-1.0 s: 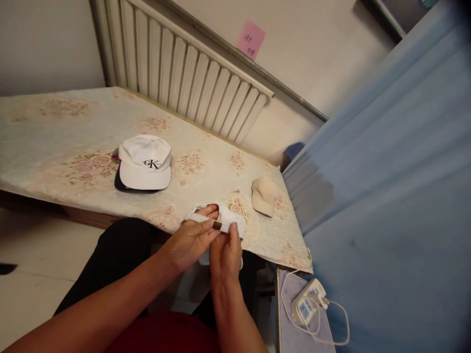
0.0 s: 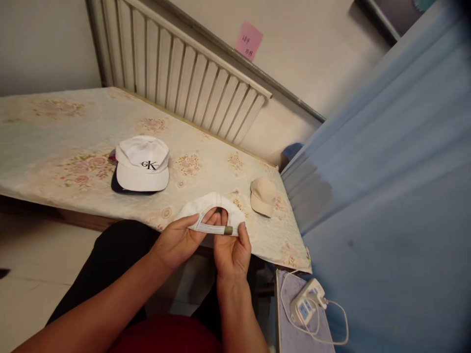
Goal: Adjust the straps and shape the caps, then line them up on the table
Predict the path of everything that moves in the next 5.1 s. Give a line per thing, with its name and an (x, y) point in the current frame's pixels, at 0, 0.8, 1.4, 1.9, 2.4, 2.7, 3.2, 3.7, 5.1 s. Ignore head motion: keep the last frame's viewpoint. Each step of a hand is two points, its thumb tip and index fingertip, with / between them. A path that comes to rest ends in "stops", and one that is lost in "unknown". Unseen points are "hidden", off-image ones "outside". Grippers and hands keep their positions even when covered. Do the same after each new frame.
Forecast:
white cap with navy polo logo: (213, 211) (218, 209) (226, 205) (226, 206) (219, 208) stops
left hand: (201, 217)/(209, 206) (193, 204)/(207, 198) (199, 199)/(212, 194) (198, 199)/(212, 195) (189, 202)/(205, 198) (184, 203)/(200, 198) stops
right hand: (241, 220)/(238, 211) (252, 219)/(244, 210) (257, 217)/(249, 207) (242, 221)/(248, 207) (238, 219)/(241, 210) (242, 220)/(239, 207) (258, 222)/(237, 208) (240, 220)/(236, 209) (246, 221)/(236, 213)

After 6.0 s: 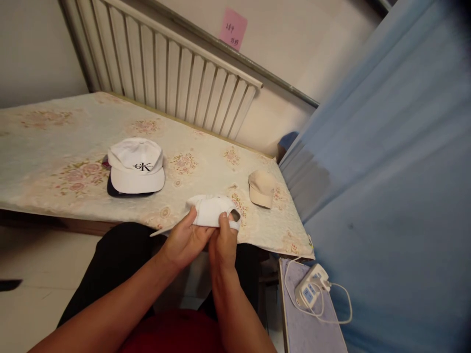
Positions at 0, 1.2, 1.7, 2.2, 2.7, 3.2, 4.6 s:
white cap with navy polo logo: (210, 212) (206, 207) (220, 213) (226, 207) (228, 210) (220, 221) (209, 240)
left hand: (196, 206)/(210, 200) (186, 199)/(196, 190) (210, 212)/(216, 201) (207, 205)/(204, 184) (211, 211)/(213, 191) (165, 206)/(195, 194) (184, 218)/(209, 221)
right hand: (223, 213)/(223, 203) (232, 214)/(234, 202) (226, 218)/(235, 206) (238, 214)/(240, 205) (237, 213)/(242, 200) (239, 223)/(241, 206) (232, 228)/(223, 221)

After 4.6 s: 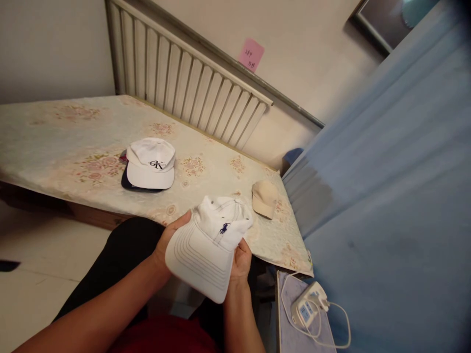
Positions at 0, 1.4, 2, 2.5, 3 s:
white cap with navy polo logo: (214, 238) (207, 230) (199, 212) stops
left hand: (194, 214)/(216, 220) (200, 228)/(212, 220) (202, 207)/(208, 203) (202, 204)/(206, 196) (193, 199)/(200, 191)
right hand: (236, 230)/(228, 222) (217, 236)/(211, 229) (214, 252)/(219, 233) (209, 252)/(215, 234) (209, 252)/(214, 236)

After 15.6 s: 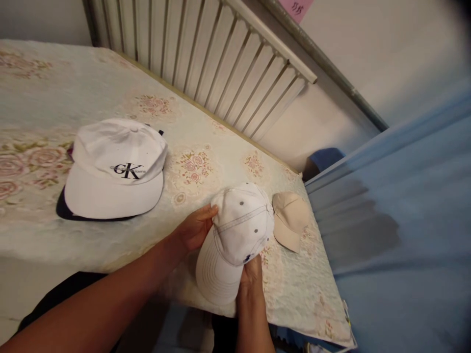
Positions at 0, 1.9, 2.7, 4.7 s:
left hand: (221, 209)/(231, 204) (224, 219)/(225, 213) unknown
right hand: (247, 231)/(238, 223) (251, 237)/(249, 236) (255, 277)/(254, 253) (257, 278)/(251, 254)

